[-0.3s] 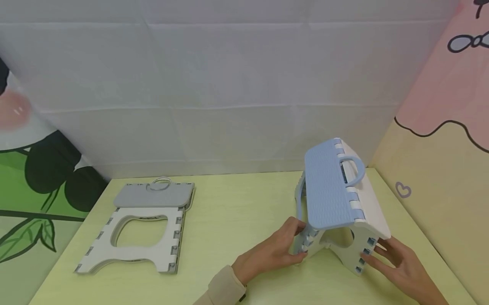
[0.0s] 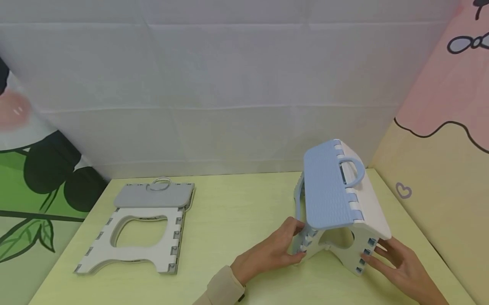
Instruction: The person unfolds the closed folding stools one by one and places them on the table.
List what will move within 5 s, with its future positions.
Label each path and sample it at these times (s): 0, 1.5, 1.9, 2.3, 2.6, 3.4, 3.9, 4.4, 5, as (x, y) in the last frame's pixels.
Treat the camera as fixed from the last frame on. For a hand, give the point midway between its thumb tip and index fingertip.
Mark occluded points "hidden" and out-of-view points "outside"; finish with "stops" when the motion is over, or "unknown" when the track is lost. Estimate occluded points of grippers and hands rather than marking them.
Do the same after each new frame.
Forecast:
left hand: (297, 240) (299, 239) (299, 237) (293, 226) (291, 216) (301, 201) (316, 210) (324, 215) (324, 218)
right hand: (358, 243) (361, 244) (363, 245) (371, 238) (376, 233) (390, 215) (379, 219) (371, 222) (369, 222)

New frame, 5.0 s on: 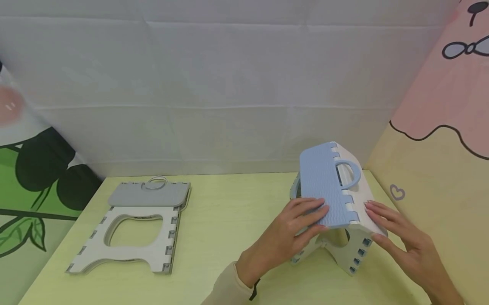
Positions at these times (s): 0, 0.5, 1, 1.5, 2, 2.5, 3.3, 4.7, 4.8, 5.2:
left hand: (319, 220) (319, 220) (319, 220) (318, 220) (319, 218) (318, 219) (318, 218) (328, 213) (328, 213) (330, 210)
right hand: (363, 224) (364, 224) (365, 225) (365, 225) (366, 225) (365, 226) (364, 225) (370, 218) (371, 219) (370, 213)

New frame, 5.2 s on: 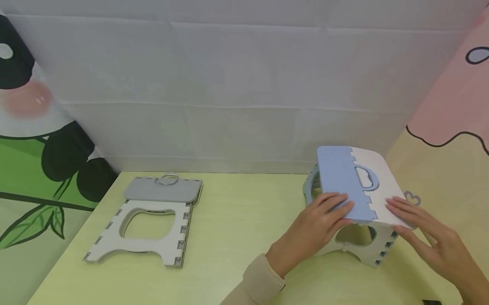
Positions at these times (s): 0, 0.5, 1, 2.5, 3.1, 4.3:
blue and white folding stool: (357, 201) (358, 198) (359, 196) (365, 189) stops
left hand: (343, 213) (346, 210) (348, 207) (356, 199) (349, 201) (310, 205)
right hand: (385, 219) (387, 217) (389, 214) (396, 204) (395, 203) (378, 208)

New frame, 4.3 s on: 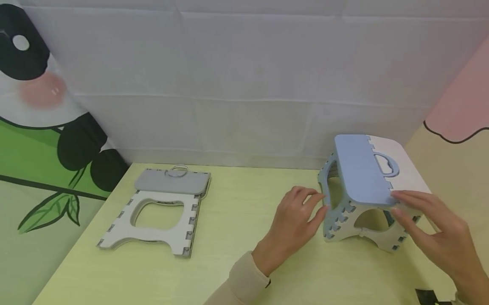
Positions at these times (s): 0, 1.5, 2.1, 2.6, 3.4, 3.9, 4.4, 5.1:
left hand: (317, 202) (276, 218) (262, 227) (248, 228) (229, 225) (215, 223) (203, 222) (187, 223)
right hand: (387, 208) (326, 227) (304, 233) (295, 234) (277, 232) (266, 232) (254, 231) (238, 231)

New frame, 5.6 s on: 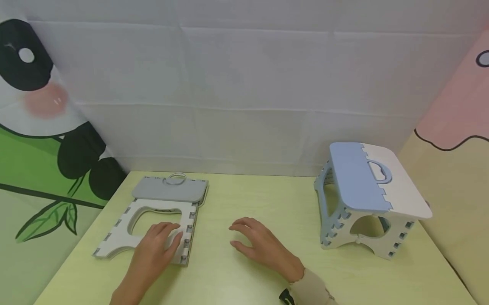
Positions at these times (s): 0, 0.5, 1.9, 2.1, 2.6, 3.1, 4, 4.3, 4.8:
left hand: (175, 230) (165, 233) (147, 240) (148, 241) (148, 241) (149, 241) (149, 243) (148, 243) (153, 244)
right hand: (225, 236) (213, 237) (189, 247) (186, 248) (180, 253) (175, 254) (170, 254) (173, 254) (177, 254)

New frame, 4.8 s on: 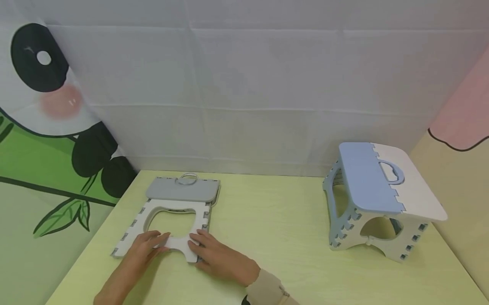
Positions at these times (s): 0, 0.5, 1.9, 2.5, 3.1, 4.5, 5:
grey and white folding stool: (172, 216) (177, 216) (204, 219) (213, 219) (219, 219) (228, 218) (227, 219)
left hand: (164, 242) (169, 242) (195, 244) (203, 245) (207, 243) (222, 240) (235, 245)
right hand: (187, 252) (192, 253) (218, 258) (226, 263) (230, 267) (237, 239) (243, 224)

